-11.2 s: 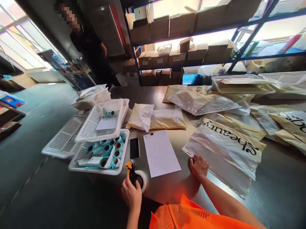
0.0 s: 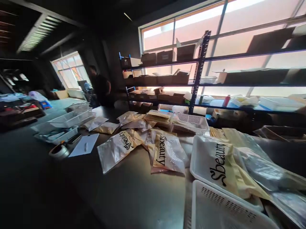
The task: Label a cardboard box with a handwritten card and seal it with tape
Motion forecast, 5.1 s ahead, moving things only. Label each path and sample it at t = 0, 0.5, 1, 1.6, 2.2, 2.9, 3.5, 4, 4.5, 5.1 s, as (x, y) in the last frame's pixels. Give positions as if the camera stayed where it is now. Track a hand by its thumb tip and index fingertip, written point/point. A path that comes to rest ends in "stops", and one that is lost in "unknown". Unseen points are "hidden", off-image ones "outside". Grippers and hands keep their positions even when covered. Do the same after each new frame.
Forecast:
black marker: hidden hidden hidden (57, 178) outside (81, 164) outside outside outside outside
folded white card strip: hidden hidden hidden (27, 201) (18, 228) (71, 204) outside outside outside outside

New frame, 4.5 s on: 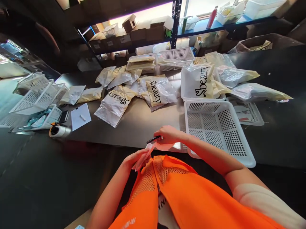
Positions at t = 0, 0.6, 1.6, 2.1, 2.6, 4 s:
black marker: (153, 139) (157, 138) (289, 211) (279, 175) (180, 163) (118, 129)
folded white card strip: (147, 153) (160, 154) (230, 164) (233, 159) (138, 148) (109, 151)
right hand: (159, 141)/(157, 141) (160, 140)/(160, 139) (285, 196)/(263, 192) (269, 169)/(252, 172) (173, 166)/(175, 167) (107, 131)/(119, 127)

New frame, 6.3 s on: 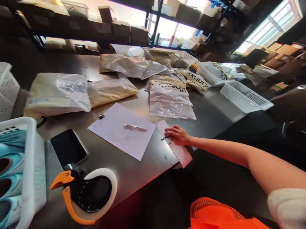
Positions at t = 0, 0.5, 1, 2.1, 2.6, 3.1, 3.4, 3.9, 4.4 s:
black marker: (167, 137) (171, 139) (174, 142) (181, 140) (204, 104) (166, 123) (166, 122) (171, 122) hidden
folded white card strip: (175, 144) (178, 147) (187, 155) (185, 159) (181, 153) stops
right hand: (172, 138)/(165, 136) (174, 141)/(168, 137) (176, 146)/(171, 143) (180, 145)/(176, 146) (211, 97)/(206, 105) (160, 130)/(162, 127) (158, 128)/(162, 127) (162, 125)/(167, 127) unknown

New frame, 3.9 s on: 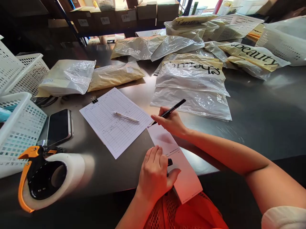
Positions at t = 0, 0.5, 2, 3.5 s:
black marker: (168, 112) hidden (162, 117) (162, 116)

